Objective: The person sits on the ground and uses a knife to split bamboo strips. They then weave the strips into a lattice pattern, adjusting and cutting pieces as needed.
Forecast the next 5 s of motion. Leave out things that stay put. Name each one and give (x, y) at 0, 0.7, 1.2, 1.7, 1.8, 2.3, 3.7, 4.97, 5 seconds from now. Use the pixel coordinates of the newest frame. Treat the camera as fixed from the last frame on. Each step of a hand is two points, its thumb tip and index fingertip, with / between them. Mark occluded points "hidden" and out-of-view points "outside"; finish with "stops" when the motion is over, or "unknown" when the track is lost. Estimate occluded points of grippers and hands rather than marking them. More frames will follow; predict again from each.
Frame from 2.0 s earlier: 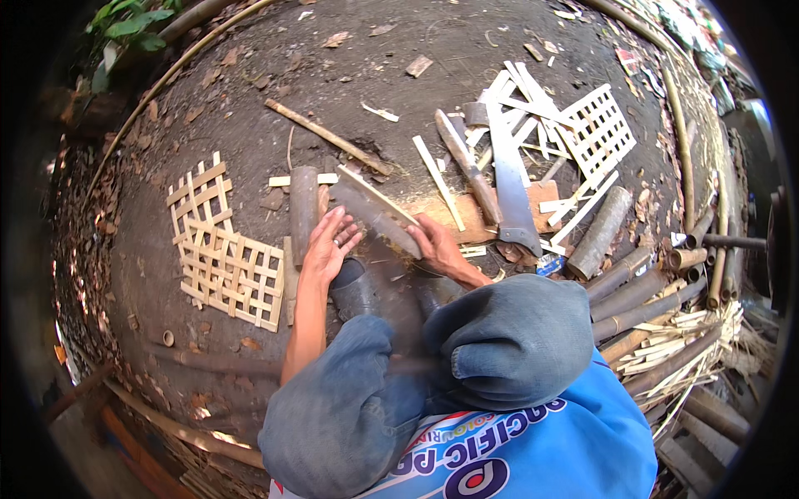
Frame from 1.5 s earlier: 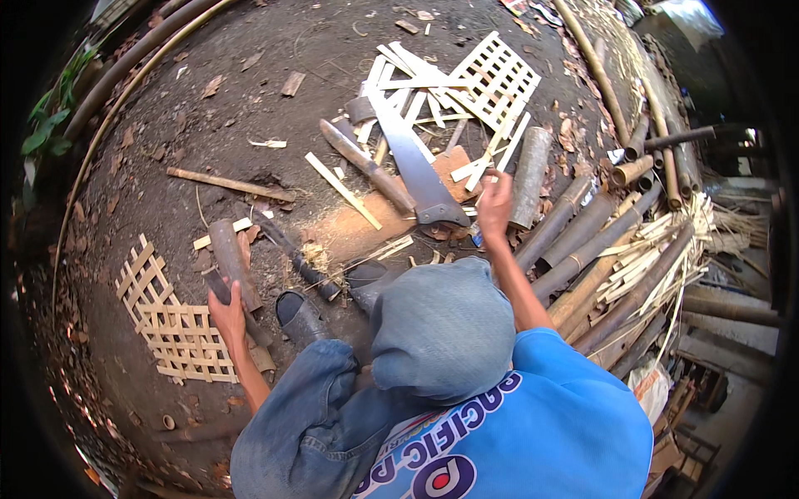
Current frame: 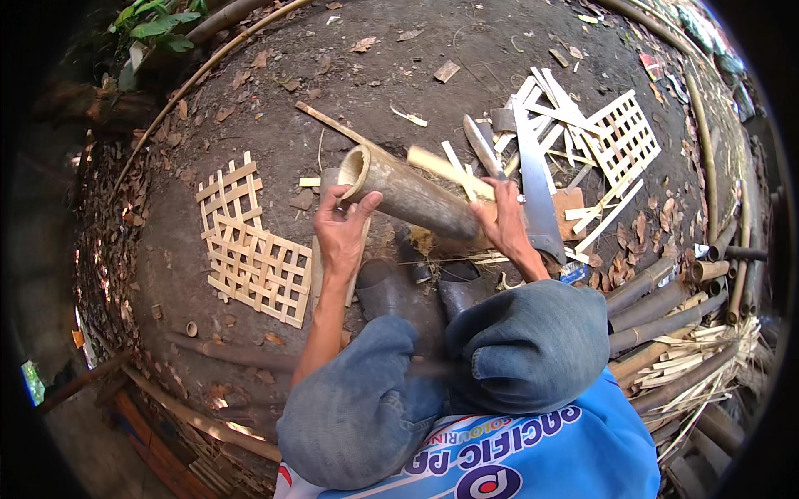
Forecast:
long knife with wooden handle: (487, 155) (487, 155) (487, 155) (487, 155) (487, 155) (487, 155) (503, 175) (519, 151) (468, 119)
thick bamboo tube: (409, 193) (372, 169) (376, 146) (372, 142) (379, 138) (380, 137) (453, 126) (444, 129) (447, 128)
yellowish bamboo slat: (449, 171) (460, 188) (467, 250) stops
thin pale bamboo strip: (459, 172) (459, 172) (459, 172) (442, 147) (448, 146) (425, 179) (428, 186) stops
left hand: (375, 199)/(362, 190) (299, 170)/(293, 175) (324, 150)/(312, 146) (312, 152)/(301, 147) (316, 152)/(304, 147) (324, 146)/(310, 141) (434, 121)/(434, 119) (421, 125)/(421, 141) (423, 127)/(422, 142)
right hand: (471, 211)/(486, 184) (483, 191)/(488, 184) (467, 189)/(475, 182) (450, 181)/(456, 172) (451, 182)/(454, 173) (434, 202)/(435, 197) (496, 217)/(512, 199) (500, 175)/(518, 156) (491, 176)/(505, 159)

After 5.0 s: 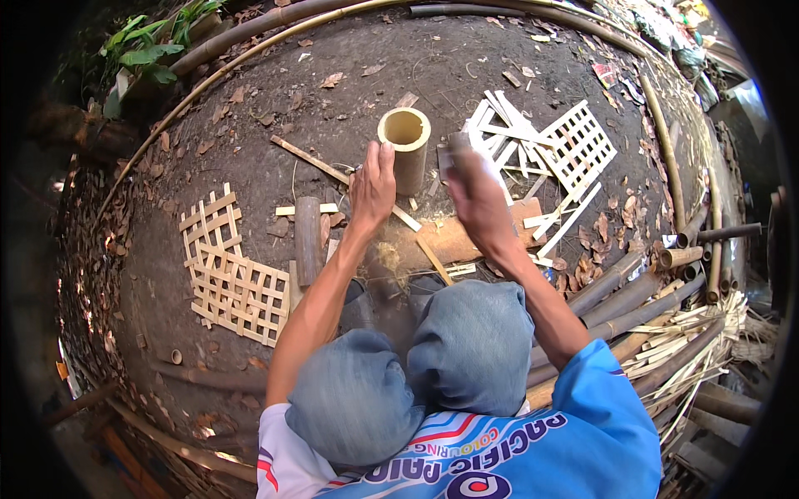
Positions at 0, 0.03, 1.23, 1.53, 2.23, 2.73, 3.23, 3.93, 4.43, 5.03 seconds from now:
long knife with wooden handle: (459, 156) (418, 136) (423, 134) (426, 130) (436, 134) (442, 133) (476, 119) (461, 117) (448, 84) (445, 124)
thick bamboo tube: (404, 150) (407, 148) (414, 147) (414, 148) (406, 146) (411, 146) (434, 138) (414, 153) (410, 157) (399, 155)
left hand: (383, 146)/(385, 162) (384, 148)/(386, 162) (397, 139)/(392, 151) (374, 70)/(368, 80) (439, 46)/(436, 22) (449, 74)/(441, 47) (369, 25)/(349, 1) (434, 170)/(405, 122) (436, 179)/(388, 134) (422, 176)/(394, 142)
right hand: (453, 183)/(467, 165) (446, 186)/(458, 170) (443, 162)/(463, 177) (447, 165)/(468, 180) (442, 168)/(460, 179) (442, 176)/(458, 186) (477, 154)/(495, 156) (446, 182)/(444, 196) (429, 134)/(438, 137) (438, 185)/(446, 160)

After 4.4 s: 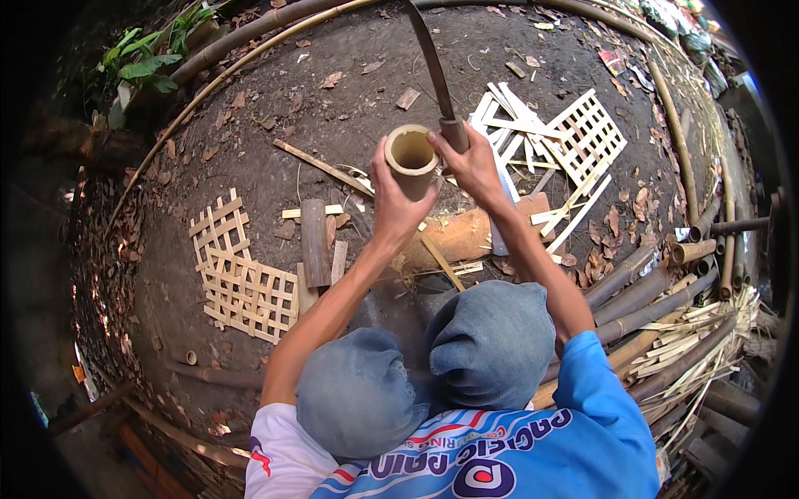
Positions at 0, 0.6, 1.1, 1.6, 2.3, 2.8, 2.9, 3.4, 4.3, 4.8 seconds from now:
long knife with wooden handle: (441, 90) (440, 137) (413, 142) (414, 141) (423, 117) (411, 125) (412, 127) (457, 89) (464, 136) (466, 158)
thick bamboo tube: (411, 162) (402, 159) (403, 157) (406, 156) (413, 141) (406, 143) (406, 145) (407, 151) (367, 174) (382, 172)
left hand: (439, 183)/(388, 139) (425, 180)/(396, 145) (426, 182)/(397, 143) (426, 181)/(397, 142) (409, 191)/(355, 142) (348, 177)/(307, 158) (357, 168)/(319, 136) (394, 153)/(392, 115) (355, 196)/(343, 181) (377, 171)/(364, 160)
right hand: (430, 138)/(440, 140) (439, 192)/(447, 165) (428, 198)/(427, 162) (427, 197)/(427, 162) (437, 177)/(457, 122) (429, 176)/(446, 124) (430, 177)/(441, 128) (462, 138)/(469, 101) (427, 220)/(440, 213) (469, 186)/(479, 197)

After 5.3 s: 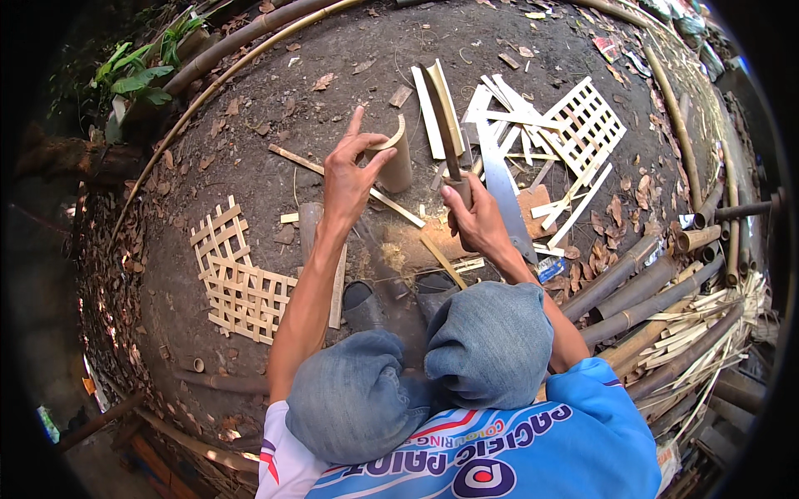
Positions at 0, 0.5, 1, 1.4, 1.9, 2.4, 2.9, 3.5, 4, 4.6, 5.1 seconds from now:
long knife with wooden handle: (447, 140) (398, 140) (396, 138) (393, 132) (410, 158) (388, 139) (388, 126) (385, 127) (392, 126) (403, 115) (390, 130)
thick bamboo tube: (392, 156) (392, 155) (389, 156) (389, 153) (394, 173) (384, 162) (384, 157) (383, 156) (389, 156) (398, 147) (392, 158)
left hand: (392, 155)/(386, 139) (392, 160)/(385, 143) (389, 157)/(372, 140) (347, 123)/(337, 104) (450, 76)/(446, 38) (381, 176)/(364, 142) (346, 195)/(351, 192) (338, 191)/(345, 189) (403, 168)/(387, 149) (353, 221)/(335, 201) (364, 163)/(348, 134)
right hand: (446, 190)/(449, 184) (406, 187)/(408, 150) (409, 183)/(408, 147) (408, 180)/(418, 137) (413, 180)/(423, 140) (409, 180)/(404, 140) (409, 171)/(405, 132) (408, 172)/(404, 131) (415, 178)/(410, 136) (424, 161)/(435, 110) (421, 179)/(424, 132)

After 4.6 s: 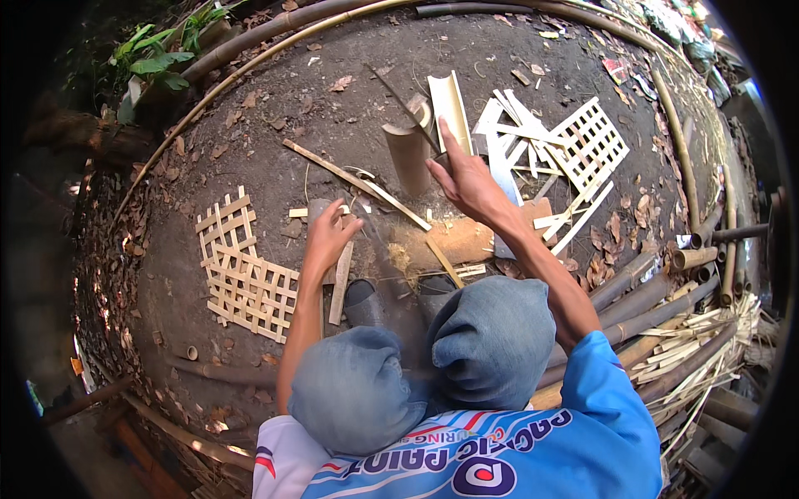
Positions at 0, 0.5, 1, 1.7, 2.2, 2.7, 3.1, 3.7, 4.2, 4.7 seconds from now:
long knife with wooden handle: (416, 122) (402, 136) (440, 116) (486, 207) (421, 151) (449, 146) (478, 229) (451, 158) (472, 161) (466, 221)
thick bamboo tube: (408, 152) (401, 166) (414, 171) (400, 166) (403, 164) (378, 163) (366, 179) (384, 192) stops
quarter section of bamboo: hidden hidden (440, 143) (426, 137) (426, 137) (426, 137) (426, 137) (426, 137) (412, 148) (381, 197)
left hand: (358, 222)/(341, 201) (376, 164)/(363, 136) (390, 164)/(380, 153) (375, 155)/(372, 150) (389, 160)/(387, 151) (336, 152)/(335, 146) (307, 180)/(310, 181) (356, 281)/(372, 275) (347, 240)/(356, 236) (324, 171)/(339, 166)
right hand: (433, 166)/(446, 119) (428, 184)/(433, 140) (476, 163)/(481, 133) (476, 220)/(490, 218) (423, 186)/(423, 155) (441, 184)/(451, 161) (478, 256)/(489, 234) (456, 192)/(468, 186) (456, 183)/(464, 179) (453, 242)/(451, 241)

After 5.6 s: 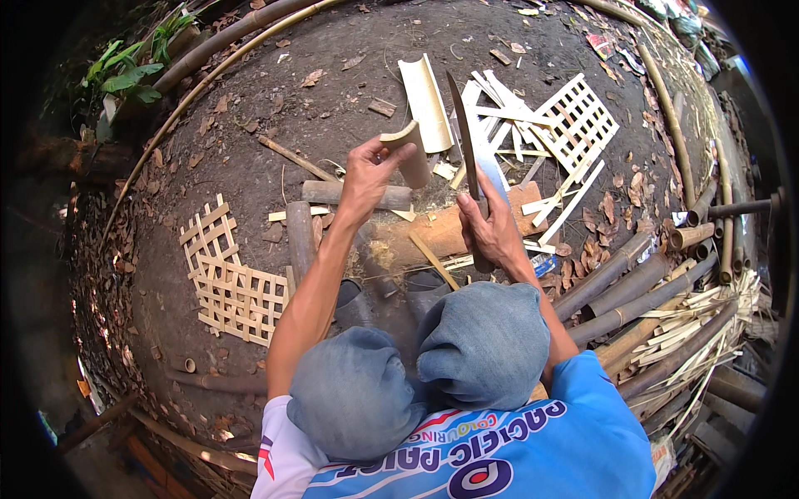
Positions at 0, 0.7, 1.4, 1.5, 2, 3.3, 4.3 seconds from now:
long knife with wooden handle: (469, 162) (427, 147) (425, 151) (426, 151) (444, 151) (434, 185) hidden
quarter section of bamboo: (409, 153) (427, 167) (423, 180) (424, 179) (467, 144) (315, 208) (319, 179)
left hand: (414, 149)/(407, 140) (423, 161)/(427, 155) (426, 168)/(429, 158) (422, 168)/(424, 155) (483, 35)/(469, 13) (286, 203)/(292, 202) (328, 256)/(330, 256)
right hand: (457, 199)/(463, 178) (443, 179)/(433, 155) (441, 184)/(433, 161) (442, 184)/(435, 161) (461, 180)/(454, 161) (437, 203)/(448, 179) (396, 196)/(400, 168)

